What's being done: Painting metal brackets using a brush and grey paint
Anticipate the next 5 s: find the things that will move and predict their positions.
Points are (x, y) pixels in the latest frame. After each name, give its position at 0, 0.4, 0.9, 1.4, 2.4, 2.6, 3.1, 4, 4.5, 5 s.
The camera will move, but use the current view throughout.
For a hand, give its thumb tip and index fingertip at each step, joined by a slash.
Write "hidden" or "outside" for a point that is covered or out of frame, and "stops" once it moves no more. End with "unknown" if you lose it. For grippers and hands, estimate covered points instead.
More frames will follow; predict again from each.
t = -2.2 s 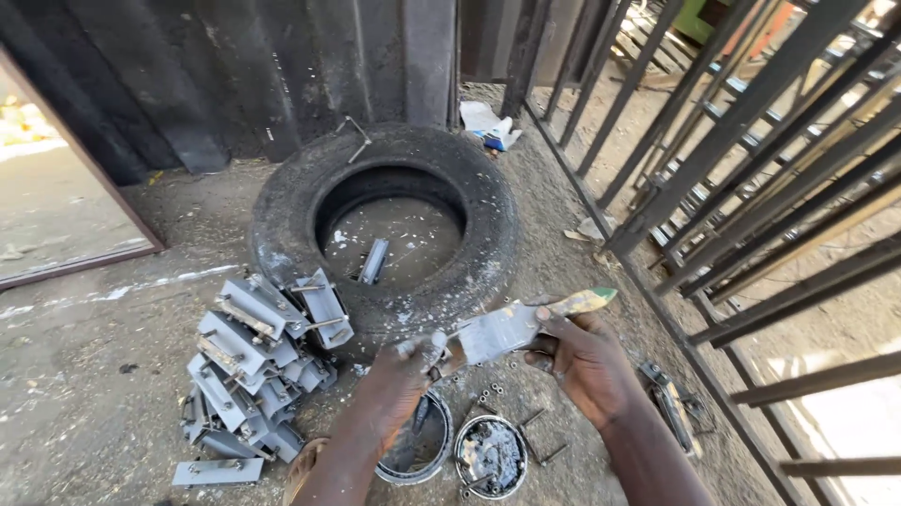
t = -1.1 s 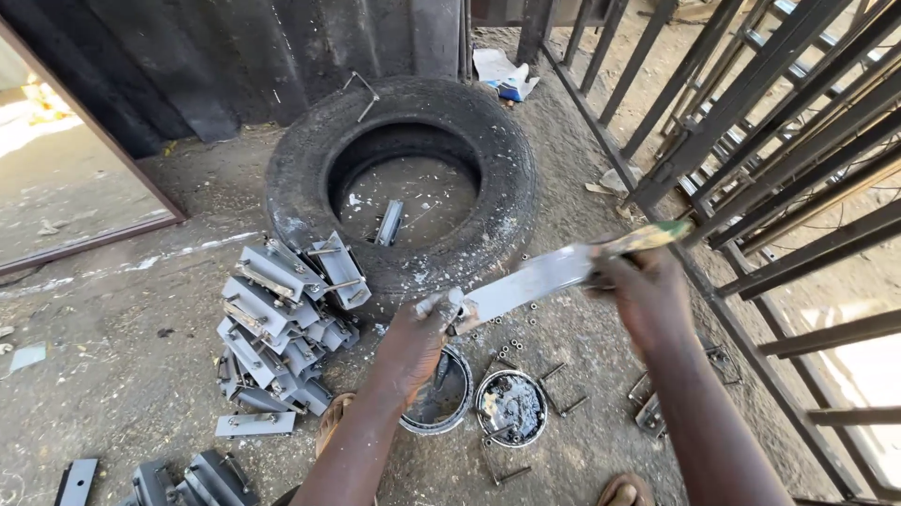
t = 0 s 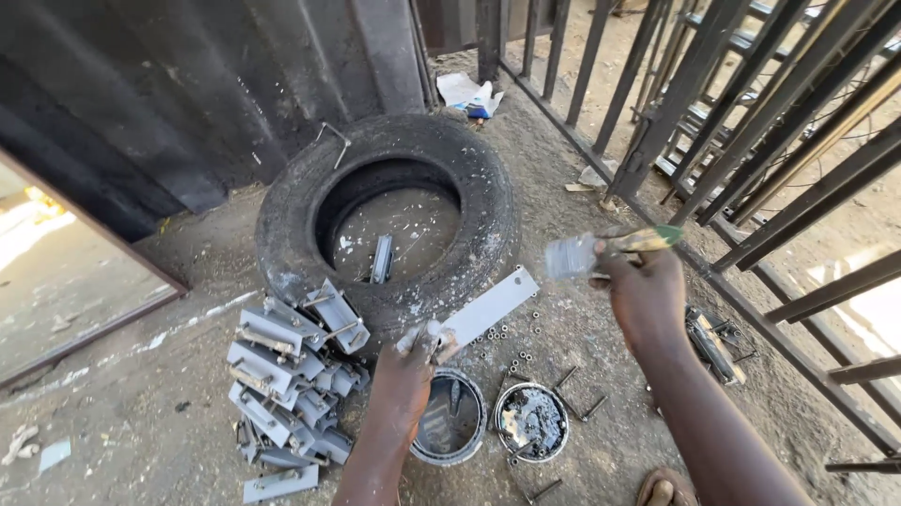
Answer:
paintbrush with green-tipped wooden handle: (608, 247) (588, 253) (585, 254) (577, 254) (620, 233) (569, 281) (523, 328) (557, 275) (543, 296) (571, 276)
metal angle bracket with two holes: (487, 309) (498, 315) (492, 295) (472, 304) (498, 311) (493, 319) (478, 286) (470, 283) (466, 280) (493, 290)
left hand: (432, 335)/(442, 331) (436, 344)/(434, 328) (425, 333)/(445, 337) (438, 345)/(448, 339) (457, 334)/(464, 341) (451, 335)/(461, 342) (447, 349)/(448, 338) (439, 333)/(442, 316) (447, 341)/(450, 320) (459, 326)/(467, 320)
right hand: (602, 255)/(603, 245) (580, 259)/(574, 264) (571, 265)/(576, 249) (559, 273)/(554, 264) (604, 244)/(604, 237) (565, 298)/(555, 296) (517, 327)/(499, 310) (547, 290)/(549, 277) (542, 304)/(540, 293) (570, 280)/(571, 272)

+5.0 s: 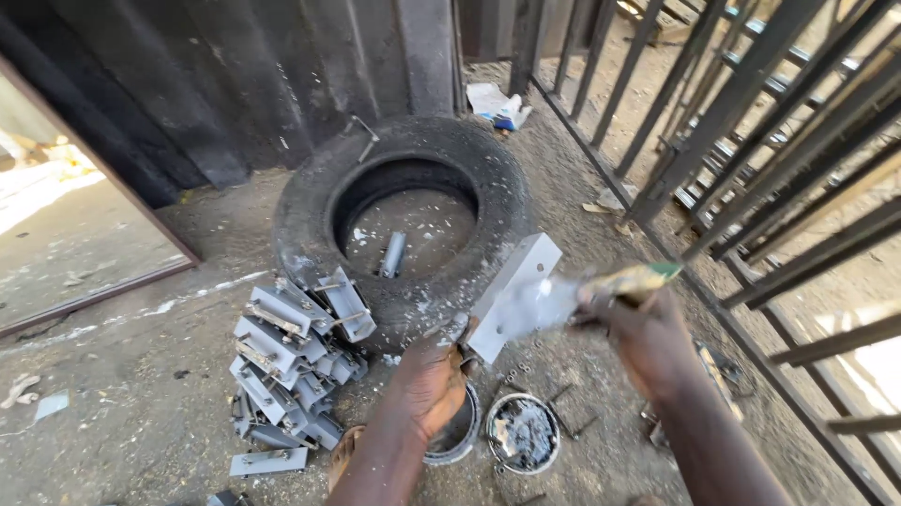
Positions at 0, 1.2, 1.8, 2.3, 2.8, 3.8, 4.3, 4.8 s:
paintbrush with green-tipped wooden handle: (591, 291) (650, 274) (562, 316) (514, 356) (488, 373) (477, 407) (474, 399) (471, 392)
metal angle bracket with two holes: (510, 295) (525, 319) (480, 306) (487, 318) (495, 331) (391, 264) (324, 261) (347, 261)
left hand: (473, 326)/(481, 322) (463, 355)/(475, 341) (461, 357)/(457, 357) (483, 367)/(487, 360) (458, 354)/(476, 363) (359, 303)/(374, 300) (321, 296)/(339, 292) (337, 294)/(357, 292)
right hand: (589, 294)/(591, 287) (635, 271)/(626, 277) (562, 326)/(556, 299) (523, 363)/(510, 357) (511, 383)/(493, 363) (472, 413)/(471, 398) (435, 408)/(443, 416) (455, 402)/(463, 408)

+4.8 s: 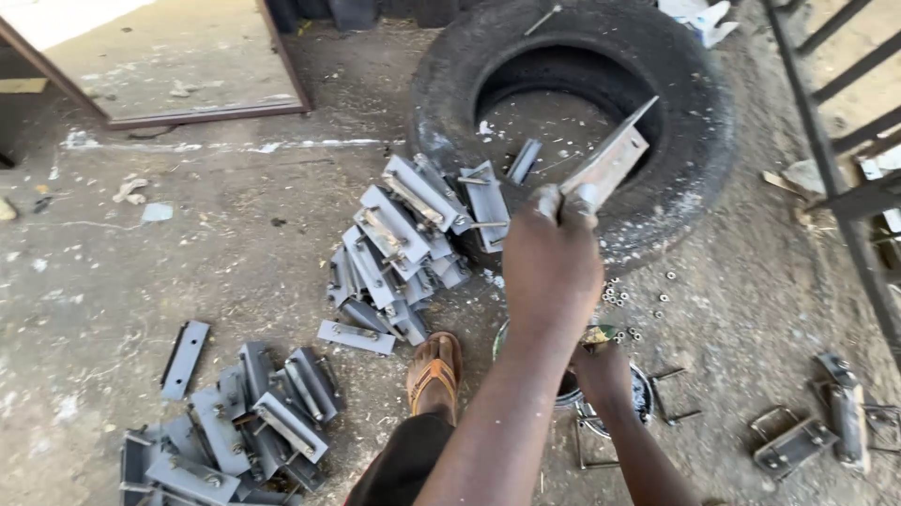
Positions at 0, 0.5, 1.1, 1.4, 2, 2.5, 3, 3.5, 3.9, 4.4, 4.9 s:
paintbrush with green-tipped wooden handle: (591, 344) (581, 373) outside outside outside outside outside outside outside outside outside
metal angle bracket with two holes: (610, 160) (651, 189) (703, 222) (753, 272) (822, 303) (807, 298) (810, 300) (809, 298) (791, 304) (817, 298) (809, 346)
left hand: (588, 203)/(594, 205) (625, 212)/(633, 248) (643, 236)/(660, 273) (694, 275)/(688, 278) (751, 298)/(751, 296) (744, 301)/(736, 294) (744, 306)/(734, 293) (747, 307)/(733, 294) (746, 311)/(742, 312) (742, 303)/(731, 296) (730, 311)/(731, 350)
right hand: (571, 349)/(573, 356) (590, 398)/(561, 387) outside outside outside outside outside outside outside outside outside

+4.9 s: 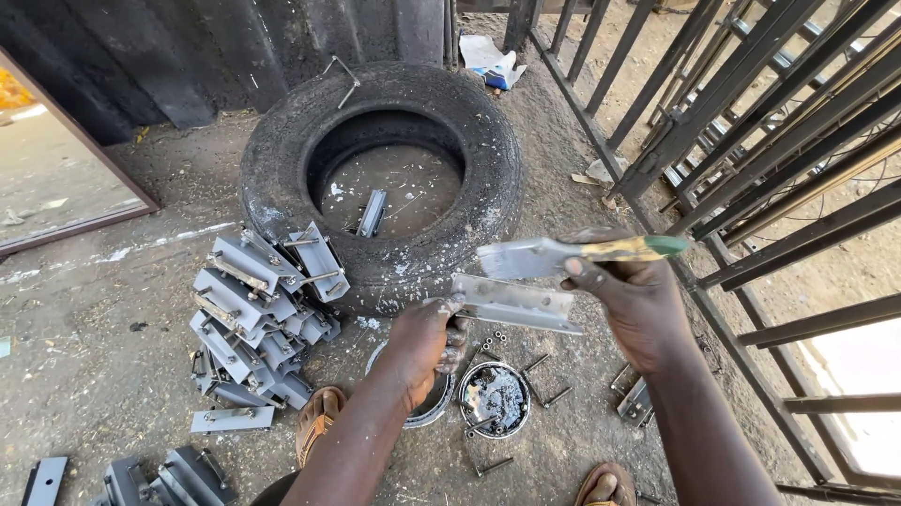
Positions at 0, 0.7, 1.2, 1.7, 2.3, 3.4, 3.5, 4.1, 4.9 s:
paintbrush with green-tipped wooden handle: (577, 254) (544, 258) (555, 251) (541, 262) (547, 252) (551, 238) (572, 229) (574, 229) (641, 218)
metal angle bracket with two holes: (514, 304) (508, 296) (504, 283) (513, 286) (511, 288) (492, 271) (486, 272) (481, 260) (480, 252)
left hand: (459, 293)/(464, 323) (464, 298)/(474, 307) (453, 289)/(466, 301) (465, 296)/(471, 300) (469, 294)/(472, 305) (431, 276)/(449, 297) (431, 276)/(447, 294) (441, 277)/(447, 280) (442, 282)/(441, 280)
right hand: (571, 264)/(574, 239) (542, 272)/(538, 253) (556, 268)/(557, 252) (548, 273)/(540, 271) (557, 265)/(553, 253) (539, 250)/(536, 255) (552, 239)/(550, 253) (564, 246)/(560, 234) (622, 232)/(626, 217)

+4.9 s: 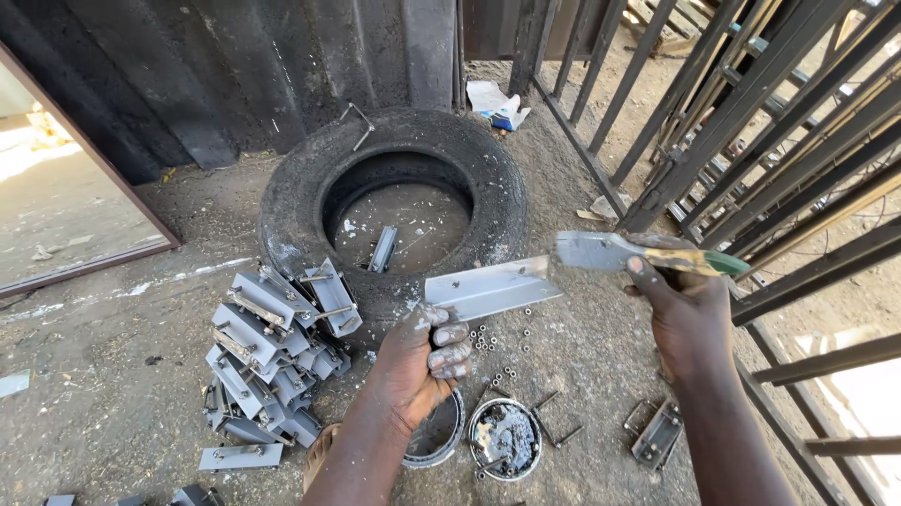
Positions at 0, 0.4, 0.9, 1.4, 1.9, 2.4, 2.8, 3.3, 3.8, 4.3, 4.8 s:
paintbrush with green-tipped wooden handle: (645, 256) (655, 253) (628, 259) (629, 258) (607, 271) (611, 265) (608, 268) (578, 275) (552, 294) stops
metal angle bracket with two holes: (491, 288) (496, 283) (502, 288) (497, 282) (458, 313) (434, 337) (431, 348) (464, 319) (464, 312) stops
left hand: (454, 317)/(454, 315) (456, 314)/(454, 313) (462, 313)/(459, 317) (465, 314)/(465, 317) (453, 344)/(443, 339) (387, 356)/(398, 362) (393, 340)/(395, 359) (407, 317)/(427, 338) (406, 312)/(402, 336) (398, 316)/(402, 335) (404, 319)/(414, 338)
right hand: (626, 269)/(630, 254) (637, 270)/(638, 248) (619, 268)/(614, 254) (609, 270)/(613, 261) (594, 271)/(589, 271) (603, 266)/(597, 263) (598, 267)/(590, 267) (569, 287)/(565, 271) (550, 305)/(547, 302) (540, 308)/(543, 295) (540, 309)/(541, 293)

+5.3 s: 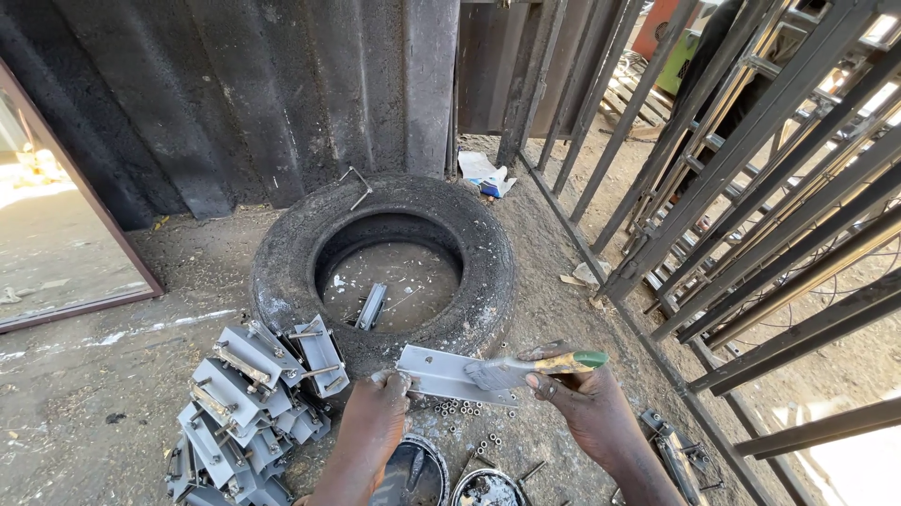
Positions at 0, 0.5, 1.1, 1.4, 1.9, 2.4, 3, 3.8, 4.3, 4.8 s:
paintbrush with green-tipped wooden handle: (535, 367) (532, 369) (570, 359) (575, 352) (573, 364) (581, 349) (516, 366) (503, 362) (489, 380) (521, 353)
metal angle bracket with two holes: (456, 375) (455, 373) (457, 374) (461, 378) (463, 381) (456, 379) (476, 394) (474, 401) (476, 425) (494, 458)
left hand: (394, 380)/(412, 404) (394, 384)/(399, 403) (398, 384)/(407, 397) (400, 377)/(405, 407) (401, 379)/(398, 412) (398, 378)/(405, 416) (438, 400)/(442, 401) (431, 395)/(439, 399) (423, 375)/(433, 393) (458, 407)/(456, 419)
right hand: (527, 377)/(523, 365) (527, 378)/(527, 365) (564, 376)/(563, 355) (572, 367)/(572, 358) (559, 376)/(558, 367) (570, 361)/(569, 358) (512, 378)/(510, 368) (493, 375)/(491, 365) (486, 394)/(480, 376) (505, 364)/(510, 355)

